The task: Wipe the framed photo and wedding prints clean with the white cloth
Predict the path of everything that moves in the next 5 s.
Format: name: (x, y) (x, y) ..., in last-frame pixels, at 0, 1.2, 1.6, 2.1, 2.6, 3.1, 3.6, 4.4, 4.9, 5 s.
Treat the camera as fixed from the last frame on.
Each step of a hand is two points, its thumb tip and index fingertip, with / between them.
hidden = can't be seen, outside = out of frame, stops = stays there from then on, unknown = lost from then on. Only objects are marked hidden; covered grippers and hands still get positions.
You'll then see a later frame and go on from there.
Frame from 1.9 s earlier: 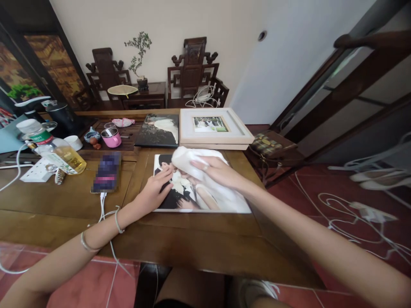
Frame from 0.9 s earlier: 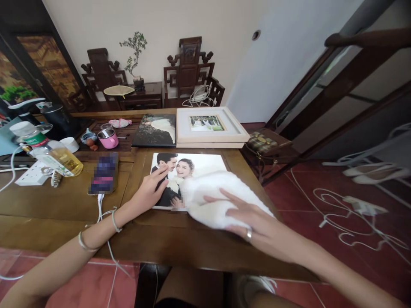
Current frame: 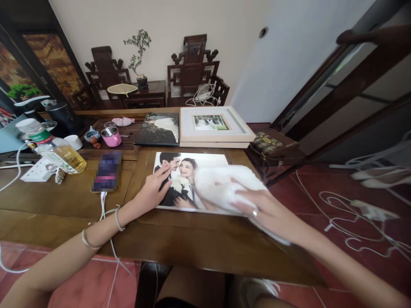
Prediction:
white cloth: (228, 190) (207, 196) (199, 158) (202, 202) (205, 161) (212, 201) (191, 180) (217, 181) (195, 163) (209, 162)
right hand: (230, 203)/(236, 215) (207, 215)/(204, 223) (191, 153)/(188, 159) (201, 227)/(193, 233) (191, 163)/(188, 169) (219, 228)/(218, 235) (186, 201)/(176, 205) (206, 174)/(211, 188) (187, 153)/(187, 162) (203, 152)/(206, 162)

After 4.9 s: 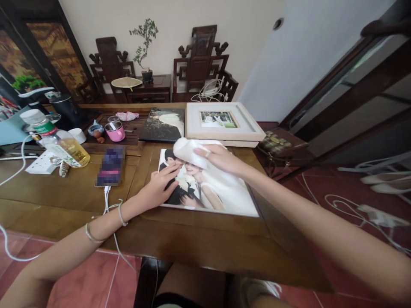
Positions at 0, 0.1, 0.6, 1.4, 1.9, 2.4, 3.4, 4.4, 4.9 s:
white cloth: (202, 160) (216, 159) (234, 205) (232, 158) (231, 208) (227, 157) (212, 156) (206, 161) (232, 191)
left hand: (178, 182)/(185, 169) (178, 182)/(186, 169) (180, 181)/(187, 167) (180, 183)/(185, 167) (180, 184)/(186, 168) (179, 184)/(186, 167) (178, 180)/(185, 166) (172, 176)/(181, 165) (171, 177)/(180, 165)
right hand: (194, 149)/(194, 158) (211, 149)/(213, 160) (235, 235)/(231, 240) (224, 156)/(221, 165) (250, 228)/(238, 227) (223, 150)/(220, 159) (201, 157)/(198, 165) (191, 168)/(186, 172) (235, 205)/(229, 208)

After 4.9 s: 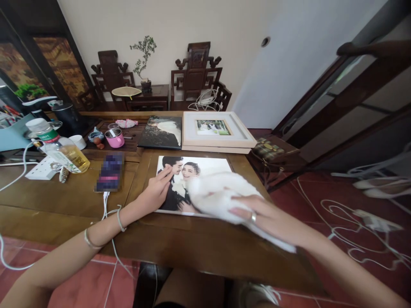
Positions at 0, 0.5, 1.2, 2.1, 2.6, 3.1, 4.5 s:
white cloth: (225, 195) (190, 185) (207, 169) (199, 172) (191, 181) (368, 137) (294, 152)
white wedding print with stand: (199, 186) (199, 186) (199, 186) (197, 183) (204, 185) (239, 148) (195, 194)
left hand: (168, 182)/(177, 171) (165, 172)/(171, 162) (172, 186)/(178, 173) (154, 162)/(152, 152) (137, 158)/(142, 148) (173, 177)/(178, 179) (159, 165)/(161, 166)
right hand: (228, 209)/(224, 212) (183, 208)/(171, 212) (196, 157)/(191, 160) (187, 185)/(180, 185) (182, 206)/(175, 206) (258, 161)/(290, 135) (285, 164)/(291, 154)

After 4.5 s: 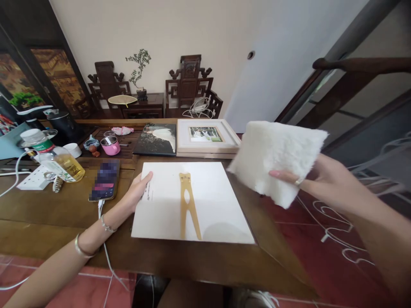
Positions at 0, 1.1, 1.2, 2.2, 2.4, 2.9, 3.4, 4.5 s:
white cloth: (277, 159) (222, 180) (221, 180) (226, 216) (226, 205) (219, 188) (214, 177) (210, 181)
left hand: (154, 173)/(157, 173) (161, 183)/(149, 185) (161, 183)/(150, 184) (162, 187)/(164, 175) (163, 186)/(165, 175) (160, 187)/(161, 174) stops
right hand: (270, 171)/(275, 160) (230, 204)/(205, 197) (230, 204)/(204, 197) (252, 253)/(216, 250) (248, 237)/(215, 233) (236, 214)/(209, 211) (228, 197)/(204, 194) (217, 202)/(194, 196)

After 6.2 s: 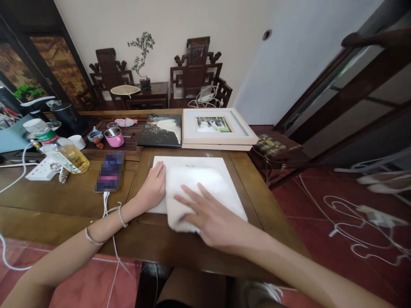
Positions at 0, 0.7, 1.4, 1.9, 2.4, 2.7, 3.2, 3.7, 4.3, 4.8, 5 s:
white cloth: (196, 195) (195, 173) (184, 172) (197, 185) (173, 157) (219, 163) (233, 195) (221, 167) (221, 175) (232, 204) (230, 199)
left hand: (165, 178)/(167, 166) (164, 179)/(169, 167) (159, 164)/(164, 160) (169, 182)/(171, 170) (166, 183)/(171, 170) (166, 184)/(170, 171) (167, 183)/(169, 170) (167, 183)/(169, 171) (167, 184)/(170, 170) (165, 181)/(169, 169) (166, 179)/(169, 168)
right hand: (199, 216)/(179, 213) (193, 194)/(176, 188) (180, 192)/(166, 187) (209, 205)/(187, 204) (172, 163)/(160, 165) (221, 169)/(206, 168) (263, 227)/(228, 221) (235, 184)/(211, 182) (240, 195)/(214, 194) (258, 239)/(227, 237) (255, 231)/(225, 228)

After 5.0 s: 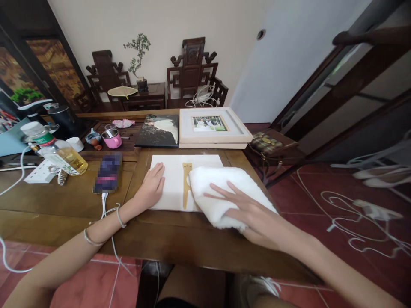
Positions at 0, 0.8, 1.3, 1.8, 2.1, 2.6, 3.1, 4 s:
white cloth: (226, 196) (229, 208) (202, 168) (198, 176) (196, 174) (191, 171) (196, 208) (190, 205)
right hand: (250, 226)/(221, 225) (263, 242)/(230, 241) (205, 188)/(186, 183) (209, 198)/(186, 193) (198, 197)/(179, 193) (194, 189)/(177, 185) (197, 236)/(179, 233) (204, 230)/(184, 231)

